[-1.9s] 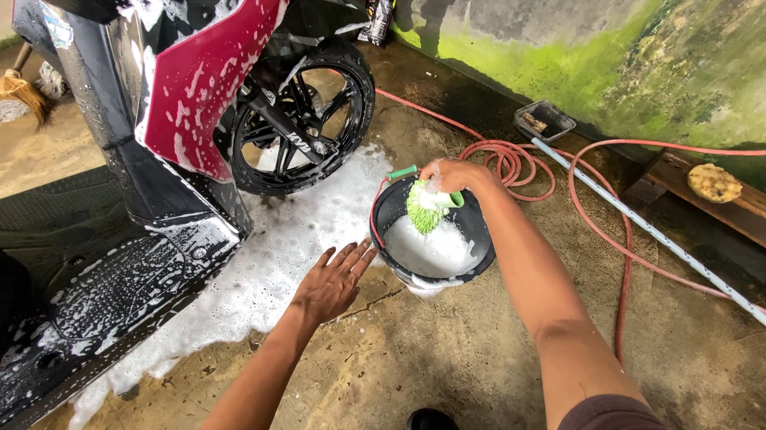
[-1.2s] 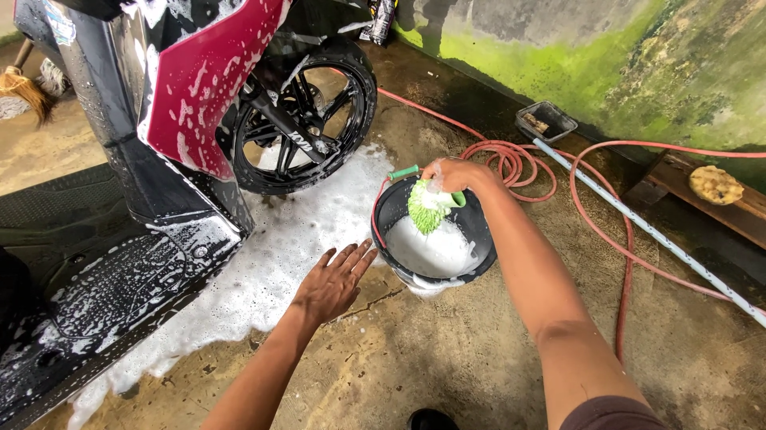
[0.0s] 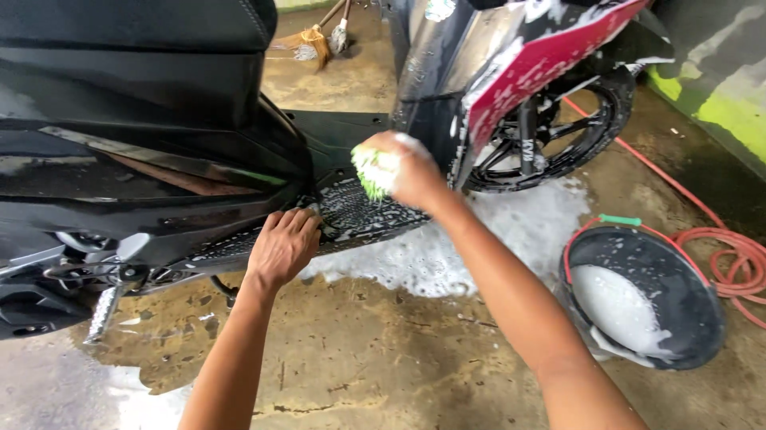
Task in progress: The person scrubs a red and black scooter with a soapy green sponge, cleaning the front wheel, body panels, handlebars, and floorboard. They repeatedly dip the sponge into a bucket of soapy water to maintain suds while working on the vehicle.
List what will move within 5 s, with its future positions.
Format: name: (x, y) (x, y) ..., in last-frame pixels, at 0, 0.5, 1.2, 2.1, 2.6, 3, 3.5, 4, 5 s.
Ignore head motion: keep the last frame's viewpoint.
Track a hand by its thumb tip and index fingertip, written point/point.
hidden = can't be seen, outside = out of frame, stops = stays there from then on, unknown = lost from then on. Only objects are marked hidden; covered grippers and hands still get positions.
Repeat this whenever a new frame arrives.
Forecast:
green chenille wash sponge: (377, 168) (337, 206) (317, 219) (327, 215) (379, 199) (316, 213) (364, 202) (367, 203) (383, 195)
left hand: (315, 232)/(316, 220) (312, 230)/(308, 219) (290, 229)/(289, 191) (299, 223)/(290, 197) stops
right hand: (363, 176)/(361, 155) (333, 216)/(319, 183) (300, 255)/(295, 221) (308, 245)/(317, 226) (362, 213)/(362, 189) (307, 237)/(305, 219) (338, 207)/(352, 186) (359, 219)/(353, 196) (366, 203)/(380, 191)

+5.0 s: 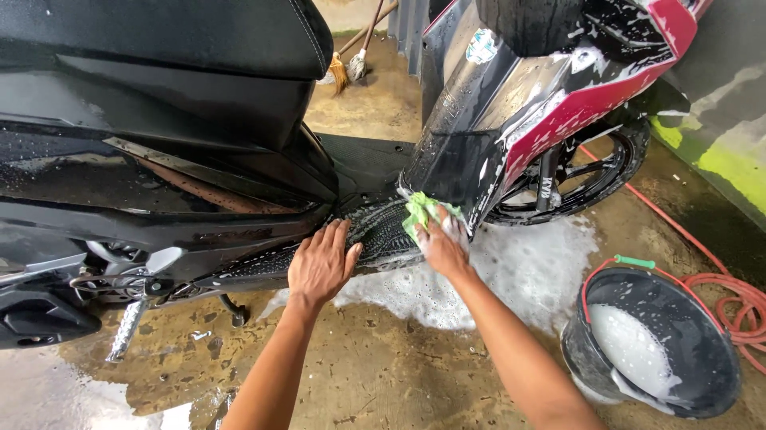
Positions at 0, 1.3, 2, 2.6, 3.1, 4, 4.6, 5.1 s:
green chenille wash sponge: (429, 219) (372, 234) (371, 199) (383, 189) (364, 244) (402, 213) (352, 243) (423, 219)
left hand: (359, 246)/(345, 221) (351, 269)/(349, 232) (340, 282)/(328, 245) (338, 290)/(328, 246) (339, 272)/(316, 236) (338, 266)/(322, 234) stops
right hand: (413, 225)/(424, 214) (361, 255)/(361, 230) (352, 214)/(350, 193) (360, 198)/(365, 175) (368, 263)/(354, 238) (393, 229)/(397, 208) (346, 264)/(340, 241) (401, 227)/(417, 210)

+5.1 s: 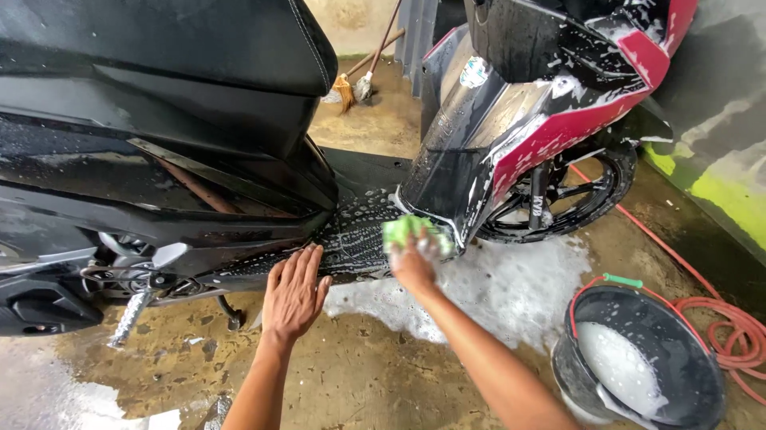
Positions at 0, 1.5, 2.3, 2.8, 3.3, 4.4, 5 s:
green chenille wash sponge: (412, 236) (416, 235) (386, 214) (337, 251) (370, 222) (355, 248) (342, 242)
right hand: (390, 243)/(407, 228) (408, 236)/(417, 218) (381, 222)/(387, 201) (338, 260)/(325, 242) (355, 227)/(357, 209) (355, 262)/(349, 243) (339, 243)/(331, 233)

